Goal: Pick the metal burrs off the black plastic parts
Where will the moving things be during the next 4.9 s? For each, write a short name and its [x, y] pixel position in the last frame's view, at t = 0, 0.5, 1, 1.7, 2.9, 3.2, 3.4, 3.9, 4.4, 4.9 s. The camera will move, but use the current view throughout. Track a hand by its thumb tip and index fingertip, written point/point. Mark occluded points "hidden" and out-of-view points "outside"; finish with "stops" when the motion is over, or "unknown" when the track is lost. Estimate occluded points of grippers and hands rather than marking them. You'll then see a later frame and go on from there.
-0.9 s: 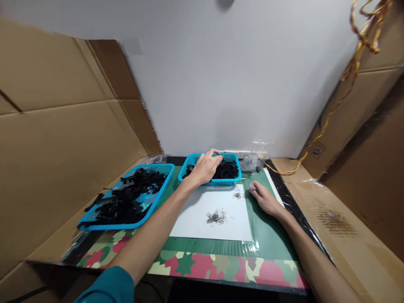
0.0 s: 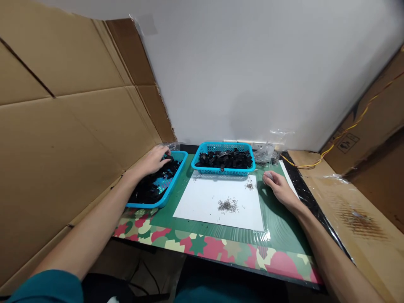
black plastic strip part: hidden [168, 138] [224, 163] [240, 178] [243, 180] [242, 180] [241, 183] [238, 181] [230, 185] [232, 177]
small pick tool with plastic-wrapped handle: [268, 176] [263, 182] [266, 180] [252, 182] [257, 184] [257, 185] [259, 187] [259, 189] [273, 183] [272, 183]
left hand: [170, 159]/[170, 157] [175, 142]/[169, 136] [224, 169]/[217, 166] [243, 184]/[243, 188] [243, 183]/[244, 190] [244, 185]/[243, 192] [244, 186]/[242, 194] [241, 185]/[242, 189] [239, 188]/[244, 182] [238, 182]/[237, 192]
right hand: [262, 175]/[266, 182] [261, 184]/[263, 188] [261, 181]/[264, 185] [244, 183]/[247, 189] [244, 183]/[244, 186] [241, 187]/[244, 188] [241, 190]/[248, 190] [243, 187]/[246, 191] [254, 181]/[257, 185] [254, 180]/[256, 184]

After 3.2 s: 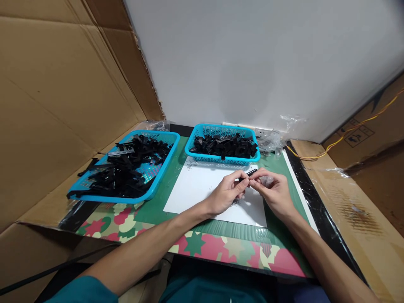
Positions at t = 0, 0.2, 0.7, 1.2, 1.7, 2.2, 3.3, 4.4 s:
black plastic strip part: [247, 173] [246, 177] [242, 173] [232, 177] [235, 168] [244, 179] [244, 190] [245, 189]
small pick tool with plastic-wrapped handle: [266, 180] [267, 182] [267, 184] [283, 178] [282, 178] [278, 175] [263, 185] [274, 173]
left hand: [252, 180]/[248, 186] [253, 182]/[248, 189] [247, 179]/[246, 183] [243, 181]/[249, 174] [242, 174]/[238, 185] [244, 184]/[243, 179] [248, 196]/[247, 191] [248, 195]/[248, 189]
right hand: [248, 181]/[249, 181] [247, 184]/[253, 184] [249, 181]/[250, 185] [262, 174]/[263, 178] [262, 174]/[262, 177] [260, 175]/[264, 182] [254, 186]/[263, 193] [264, 172]/[261, 185]

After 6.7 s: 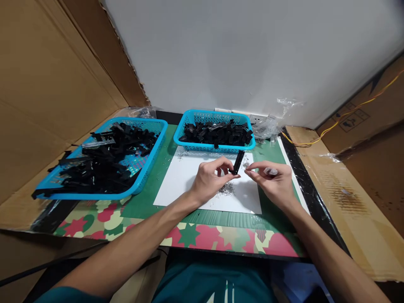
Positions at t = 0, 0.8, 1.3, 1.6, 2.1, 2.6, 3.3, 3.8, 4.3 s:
black plastic strip part: [238, 163] [239, 167] [241, 172] [241, 171] [242, 172] [242, 170] [244, 175] [242, 177] [239, 180]
small pick tool with plastic-wrapped handle: [271, 172] [259, 183] [258, 186] [258, 187] [258, 189] [259, 189] [257, 188] [266, 164] [258, 163]
left hand: [238, 174]/[232, 172] [232, 174]/[234, 175] [230, 175]/[237, 174] [232, 176]/[238, 176] [231, 176]/[238, 177] [231, 176]/[236, 177] [231, 180]/[238, 180] [241, 179]/[240, 175] [242, 184]/[241, 181]
right hand: [249, 172]/[247, 173] [243, 179]/[240, 181] [244, 181]/[242, 185] [244, 184]/[241, 187] [246, 182]/[244, 187] [245, 180]/[247, 189] [243, 186]/[242, 191] [263, 163]/[251, 170] [252, 161]/[248, 176]

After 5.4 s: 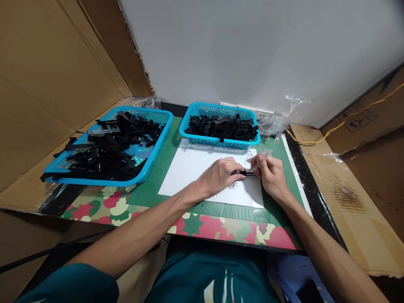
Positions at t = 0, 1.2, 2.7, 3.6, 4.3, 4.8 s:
black plastic strip part: [245, 173] [246, 155] [251, 162] [248, 173] [243, 173] [246, 161]
small pick tool with plastic-wrapped handle: [264, 157] [260, 167] [259, 188] [268, 154] [256, 157] [290, 146]
left hand: [245, 177]/[246, 174] [241, 167]/[245, 164] [237, 170]/[245, 171] [241, 175]/[244, 170] [242, 175]/[242, 173] [242, 166]/[241, 160]
right hand: [257, 155]/[253, 169] [250, 168]/[245, 163] [251, 175]/[249, 186] [264, 153]/[254, 165] [251, 157]/[248, 171] [286, 143]/[272, 159]

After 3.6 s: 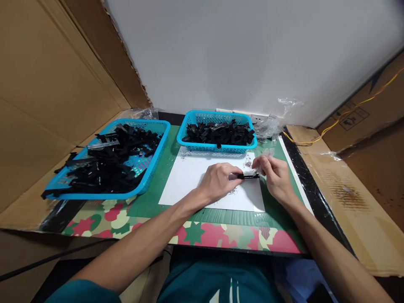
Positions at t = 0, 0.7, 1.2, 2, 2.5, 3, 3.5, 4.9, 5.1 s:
black plastic strip part: [247, 177] [242, 177] [245, 166] [234, 122] hidden hidden hidden hidden hidden
black plastic strip part: hidden hidden hidden hidden hidden hidden [123, 144] [243, 161] [242, 160]
small pick tool with plastic-wrapped handle: [266, 157] [254, 161] [287, 149] [266, 156] [265, 164] [272, 161] [263, 164] [273, 163] [275, 162]
left hand: [241, 179]/[244, 175] [242, 180]/[242, 178] [240, 171]/[239, 165] [241, 124]/[239, 121] [152, 125]/[153, 132] [147, 155]/[143, 155] [131, 131]/[139, 129] [241, 171]/[246, 173] [241, 171]/[247, 172]
right hand: [261, 157]/[253, 169] [248, 162]/[247, 176] [282, 146]/[270, 162] [263, 154]/[260, 167] [259, 164]/[260, 174] [267, 158]/[263, 169] [264, 158]/[254, 169] [262, 166]/[261, 168] [266, 165]/[264, 167]

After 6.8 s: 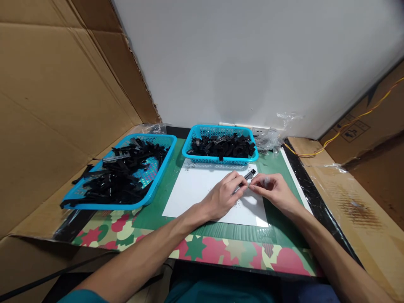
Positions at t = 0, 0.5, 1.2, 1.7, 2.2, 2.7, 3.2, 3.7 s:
black plastic strip part: [248, 177] [245, 188] [245, 188] [244, 188] [243, 186] [244, 185] [244, 185] [235, 172]
small pick tool with plastic-wrapped handle: [267, 182] [271, 179] [265, 183] [268, 178] [268, 171] [266, 172] [265, 173] [251, 190]
left hand: [247, 186]/[248, 190] [249, 194]/[252, 188] [248, 192]/[251, 187] [246, 189]/[251, 187] [244, 187]/[250, 185] [244, 187]/[250, 185] [243, 187]/[249, 184] [241, 174]/[245, 173]
right hand: [249, 185]/[249, 190] [258, 184]/[262, 190] [257, 188]/[259, 191] [258, 179]/[258, 186] [265, 166]/[259, 176] [259, 170]/[260, 180] [258, 170]/[258, 182] [245, 193]/[250, 199]

